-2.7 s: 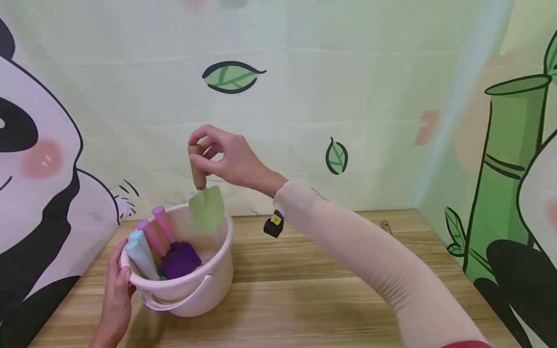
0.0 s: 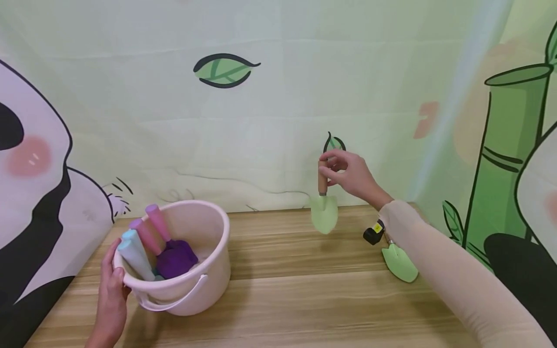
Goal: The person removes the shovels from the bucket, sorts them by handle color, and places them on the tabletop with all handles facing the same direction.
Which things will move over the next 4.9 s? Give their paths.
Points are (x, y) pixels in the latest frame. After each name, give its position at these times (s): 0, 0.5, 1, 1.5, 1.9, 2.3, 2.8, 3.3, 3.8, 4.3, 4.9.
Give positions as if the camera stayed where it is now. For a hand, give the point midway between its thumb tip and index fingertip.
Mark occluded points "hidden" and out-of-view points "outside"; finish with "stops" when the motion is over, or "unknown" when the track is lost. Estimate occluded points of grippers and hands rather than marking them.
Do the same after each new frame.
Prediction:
green shovel with wooden handle: (323, 197) (341, 207) (355, 219) (360, 230) (363, 233) (364, 235) (365, 238) (367, 243) stops
right hand: (313, 167) (329, 177) (341, 187) (345, 196) (346, 199) (347, 200) (348, 204) (348, 209) (348, 213) stops

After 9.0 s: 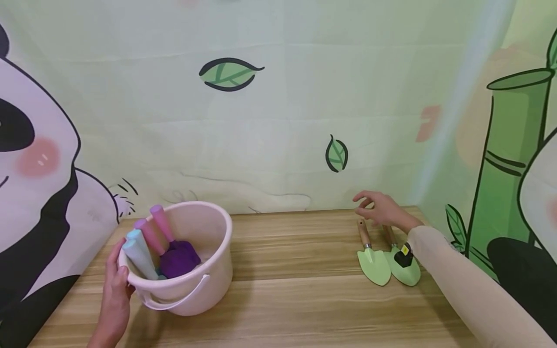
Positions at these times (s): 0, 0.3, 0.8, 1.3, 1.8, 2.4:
right hand: (345, 205) (341, 204) (332, 201) (319, 196) (305, 192) (293, 188)

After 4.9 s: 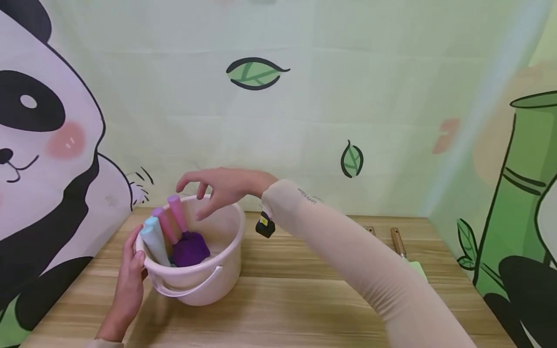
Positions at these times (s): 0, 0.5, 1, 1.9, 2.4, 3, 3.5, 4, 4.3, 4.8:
light blue shovel: (163, 246) (163, 246) (163, 246) (166, 252) (165, 254) (166, 255) (169, 255) (178, 252) (184, 244) (189, 226)
right hand: (191, 204) (164, 224) (161, 234) (155, 239) (159, 239) (160, 238) (166, 232) (173, 219) (180, 210) (183, 193)

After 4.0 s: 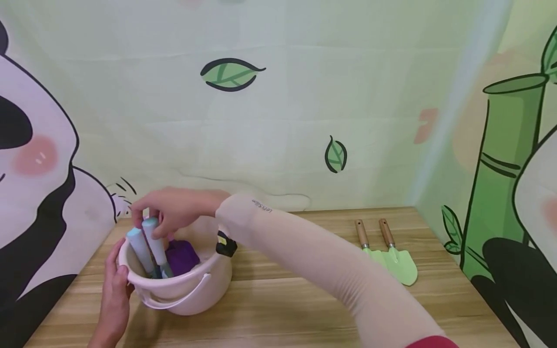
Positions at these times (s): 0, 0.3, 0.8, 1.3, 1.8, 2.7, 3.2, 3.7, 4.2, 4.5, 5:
light blue shovel: (162, 263) (168, 255) (172, 236) (159, 217) (156, 197) (196, 182) (235, 180) (262, 184) (277, 186) (285, 188) (298, 193)
right hand: (154, 230) (161, 220) (162, 202) (152, 175) (148, 151) (191, 136) (229, 139) (256, 145) (270, 148) (278, 151) (291, 156)

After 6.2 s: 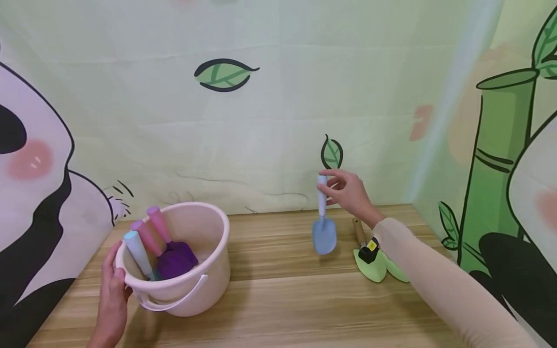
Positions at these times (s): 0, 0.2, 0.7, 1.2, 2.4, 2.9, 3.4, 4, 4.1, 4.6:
light blue shovel: (322, 217) (325, 222) (330, 230) (330, 231) (334, 236) (333, 239) (334, 245) (333, 248) stops
right hand: (313, 180) (314, 184) (317, 192) (319, 194) (322, 197) (320, 203) (319, 208) (318, 213) stops

